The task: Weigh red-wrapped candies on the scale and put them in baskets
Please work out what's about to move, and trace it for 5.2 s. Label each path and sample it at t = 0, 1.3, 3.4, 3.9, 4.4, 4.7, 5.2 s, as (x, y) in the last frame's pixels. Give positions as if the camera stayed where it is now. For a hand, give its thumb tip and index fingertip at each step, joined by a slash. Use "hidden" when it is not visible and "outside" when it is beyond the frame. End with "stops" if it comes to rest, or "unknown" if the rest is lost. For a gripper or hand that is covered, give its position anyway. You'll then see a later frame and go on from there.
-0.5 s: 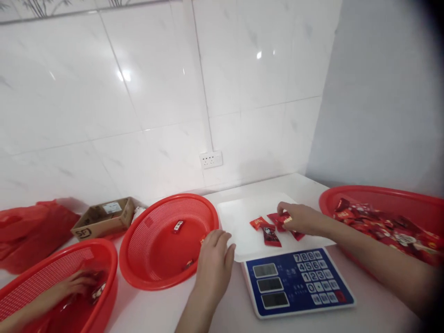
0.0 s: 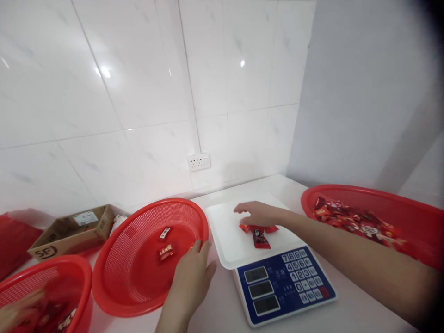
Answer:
red candy packet with white emblem: hidden hidden hidden hidden (350, 213) (276, 209) (257, 230)
long red candy bar: hidden hidden hidden hidden hidden (323, 217) (286, 222)
right hand: (240, 221)/(232, 212) (225, 207)/(222, 195) (371, 263)/(332, 227) unknown

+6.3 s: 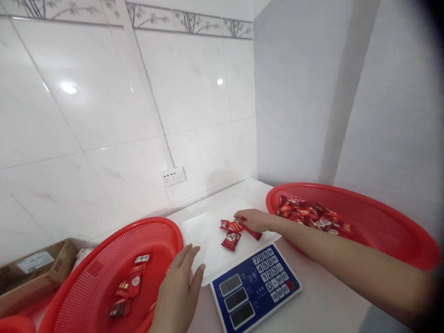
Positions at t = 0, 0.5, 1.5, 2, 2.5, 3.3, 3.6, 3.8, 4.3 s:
small orange-red candy: (236, 228) (235, 227) (216, 240) stops
small dark red and white candy: hidden hidden hidden hidden hidden (236, 215) (237, 215) (245, 220) (238, 220)
right hand: (244, 223)/(234, 218) (242, 226)/(238, 221) (308, 218)/(299, 212) (337, 244)/(317, 232) (309, 208)/(303, 208) (235, 216)/(232, 217) (237, 216)/(234, 213) (241, 223)/(235, 217) (245, 240)/(232, 235)

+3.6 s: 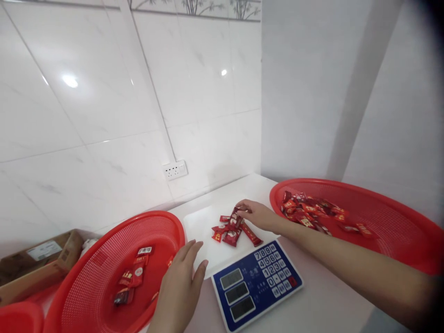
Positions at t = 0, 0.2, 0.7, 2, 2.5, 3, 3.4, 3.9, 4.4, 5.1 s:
small orange-red candy: (217, 236) (217, 236) (217, 236) (217, 236) (217, 236) (217, 236) (219, 240) (223, 247) stops
small dark red and white candy: (239, 210) (247, 215) (240, 216) (241, 219) (243, 224) (246, 225) (248, 227) (248, 227) hidden hidden
right hand: (239, 211)/(236, 208) (243, 218)/(237, 212) (246, 236)/(233, 230) (245, 221)/(239, 217) (246, 226)/(239, 224) (237, 238)/(230, 236) (218, 261)/(208, 246) (224, 262)/(219, 253) (222, 246)/(216, 237) (221, 217)/(221, 224)

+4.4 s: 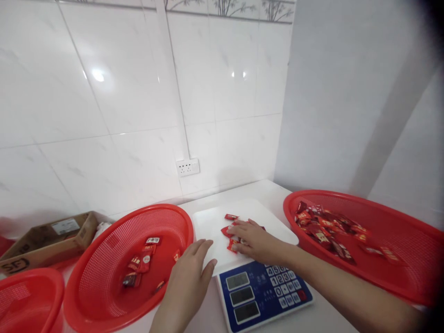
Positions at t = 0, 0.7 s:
right hand: (232, 246)/(225, 236) (232, 217)/(231, 225)

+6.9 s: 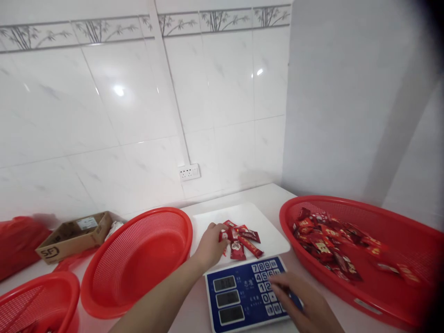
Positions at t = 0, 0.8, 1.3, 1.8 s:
small dark red and white candy: (250, 235) (241, 226) (161, 239) (161, 239)
red candy with round white logo: (224, 236) (167, 259) (162, 257) (162, 257)
left hand: (224, 240)/(229, 231) (182, 277)/(186, 265) unknown
right hand: (274, 286)/(266, 281) (247, 229)/(238, 214) (193, 205)/(198, 191) (235, 223)/(230, 225)

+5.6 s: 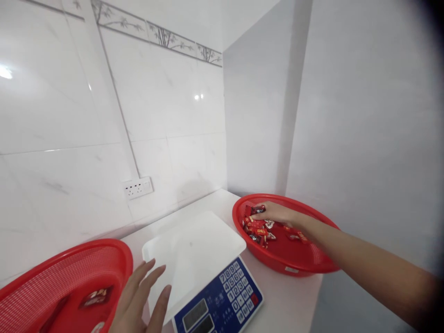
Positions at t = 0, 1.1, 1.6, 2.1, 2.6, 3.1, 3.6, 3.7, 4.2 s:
red and black candy packet: (258, 210) (194, 248) stops
red candy packet with white emblem: hidden (206, 251) (215, 247) stops
small white-labelled candy: hidden hidden hidden hidden hidden hidden (267, 231) (268, 228) (243, 221)
right hand: (251, 219)/(249, 218) (202, 272)/(190, 250) unknown

